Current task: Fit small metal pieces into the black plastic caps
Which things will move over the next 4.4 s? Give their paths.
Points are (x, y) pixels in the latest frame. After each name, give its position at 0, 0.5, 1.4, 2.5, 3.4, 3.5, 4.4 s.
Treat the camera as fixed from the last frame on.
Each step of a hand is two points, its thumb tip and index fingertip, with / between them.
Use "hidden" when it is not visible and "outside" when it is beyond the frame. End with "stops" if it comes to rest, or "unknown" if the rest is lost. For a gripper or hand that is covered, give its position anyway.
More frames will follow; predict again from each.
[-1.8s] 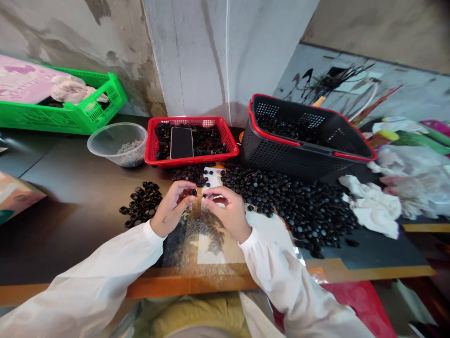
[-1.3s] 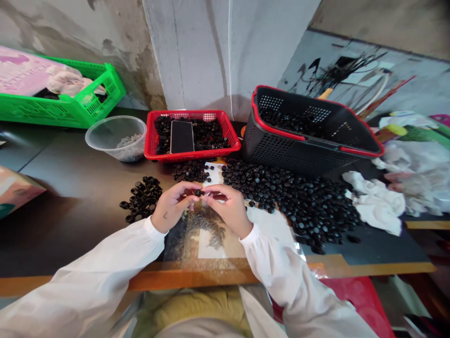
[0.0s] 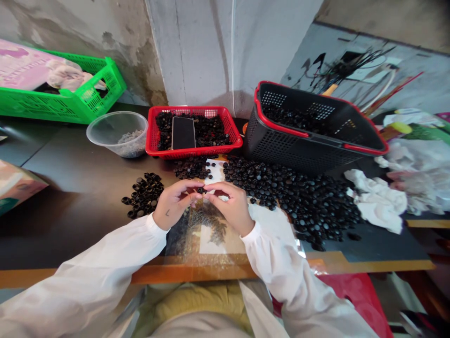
black plastic cap: (201, 191) (203, 193) (206, 193) (203, 198) hidden hidden (206, 204)
left hand: (203, 193)/(204, 187) (203, 194)/(204, 189) (207, 203)/(203, 190) (203, 199)/(208, 193) (212, 208)/(214, 189) (212, 207)/(215, 189) (204, 211)/(200, 186)
right hand: (204, 194)/(203, 190) (202, 196)/(206, 193) (204, 199)/(202, 188) (200, 206)/(201, 182) (205, 203)/(198, 198) (205, 203)/(199, 200) (203, 208)/(202, 182)

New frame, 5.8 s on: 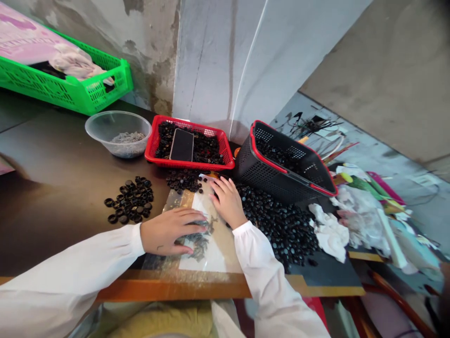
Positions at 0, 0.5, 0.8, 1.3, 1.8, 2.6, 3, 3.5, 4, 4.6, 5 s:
black plastic cap: hidden hidden hidden hidden hidden hidden hidden hidden hidden (203, 183) (197, 203)
left hand: (192, 251)/(208, 231) (189, 241)/(203, 235) (188, 237)/(201, 234) (186, 235)/(200, 233) (184, 223)/(200, 227) (186, 217)/(198, 218) (187, 220)/(197, 223) (188, 215)/(194, 214) (188, 216)/(193, 215) (191, 209)/(191, 209) (191, 203)/(189, 198)
right hand: (210, 194)/(209, 184) (211, 186)/(217, 174) (217, 187)/(221, 177) (225, 192)/(227, 182) (230, 197)/(231, 185) (232, 197)/(231, 186) (215, 204)/(213, 193) (217, 196)/(215, 189) (206, 183)/(202, 179) (204, 186)/(203, 183) (199, 206)/(195, 200)

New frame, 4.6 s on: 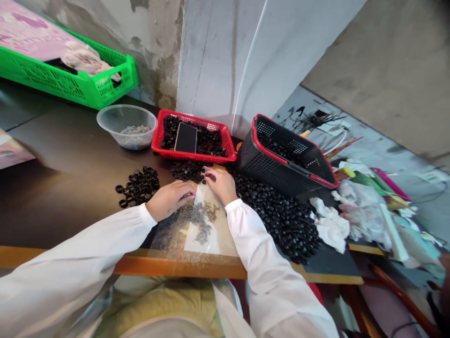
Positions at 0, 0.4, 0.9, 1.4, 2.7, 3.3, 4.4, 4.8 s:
black plastic cap: (206, 175) (200, 191) (199, 191) (198, 193) (221, 188) (222, 179) (206, 189) (201, 190)
left hand: (194, 197)/(194, 197) (195, 190)/(193, 187) (194, 193)/(198, 187) (195, 192)/(195, 191) (154, 172)/(159, 169) (158, 168)/(155, 170) (202, 194)/(198, 186) (201, 194)/(201, 187)
right hand: (207, 177)/(205, 175) (203, 194)/(199, 189) (201, 195)/(198, 189) (198, 197)/(199, 192) (222, 192)/(221, 188) (224, 180)/(223, 178) (206, 192)/(206, 188) (204, 195)/(201, 190)

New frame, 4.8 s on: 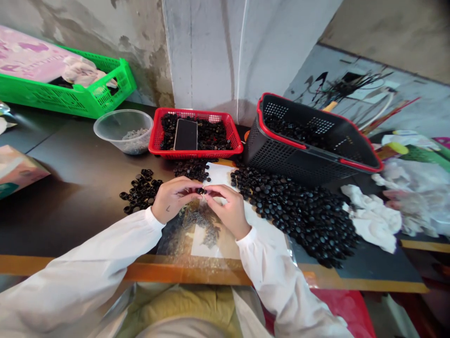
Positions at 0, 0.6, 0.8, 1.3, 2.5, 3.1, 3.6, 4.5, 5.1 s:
right hand: (206, 195)/(203, 190) (205, 196)/(202, 191) (205, 197)/(202, 191) (205, 197)/(203, 192) (205, 197)/(205, 192) (203, 201)/(208, 197) (204, 200)/(210, 188) (204, 201)/(210, 186) (203, 204)/(204, 190)

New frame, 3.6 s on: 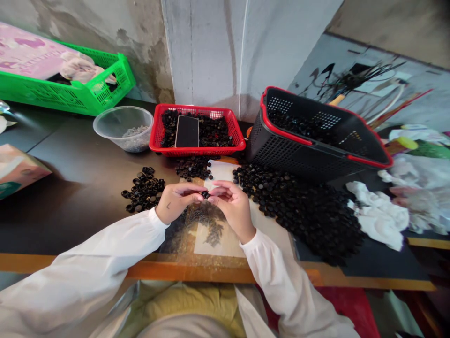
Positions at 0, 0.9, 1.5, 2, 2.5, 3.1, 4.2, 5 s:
black plastic cap: (205, 194) (205, 193) (205, 196) (205, 195) (204, 199) (207, 200) (204, 199) (204, 206)
left hand: (205, 196)/(205, 190) (204, 196)/(205, 189) (205, 197)/(206, 190) (205, 198)/(206, 187) (205, 203)/(206, 193) (206, 205)/(208, 197) (204, 202)/(207, 193) (201, 204)/(200, 209)
right hand: (207, 198)/(212, 186) (206, 199)/(212, 184) (205, 203)/(206, 188) (204, 202)/(207, 187) (202, 205)/(205, 190) (204, 202)/(202, 193) (207, 202)/(201, 196) (206, 211)/(205, 214)

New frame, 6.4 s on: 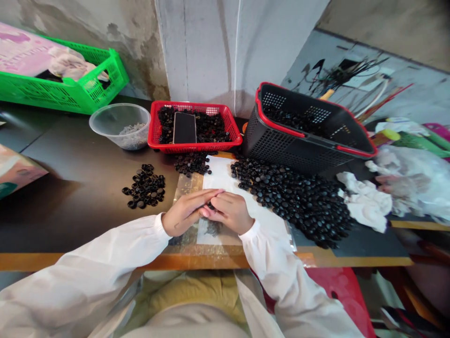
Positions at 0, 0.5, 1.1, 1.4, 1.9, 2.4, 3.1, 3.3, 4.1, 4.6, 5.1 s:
black plastic cap: (210, 205) (209, 200) (226, 188) hidden hidden hidden hidden hidden hidden hidden hidden
black plastic cap: hidden hidden hidden hidden hidden (210, 172) (210, 188) (210, 189) (208, 192) (207, 188) (217, 181)
left hand: (208, 214)/(223, 191) (210, 210)/(220, 188) (199, 188)/(207, 179) (191, 177)/(198, 172) (186, 171)/(190, 168) (200, 199)/(205, 196) (203, 200)/(203, 199) (201, 189)/(205, 182) (205, 193)/(202, 186) (205, 191)/(200, 184) (160, 171)/(158, 172)
right hand: (203, 210)/(214, 214) (204, 207)/(210, 206) (222, 190)/(225, 190) (275, 170)/(272, 160) (212, 173)/(213, 168) (208, 175)/(207, 173) (205, 193)/(209, 187) (206, 193)/(210, 186) (206, 194)/(207, 191) (206, 191)/(205, 185) (220, 182)/(218, 177)

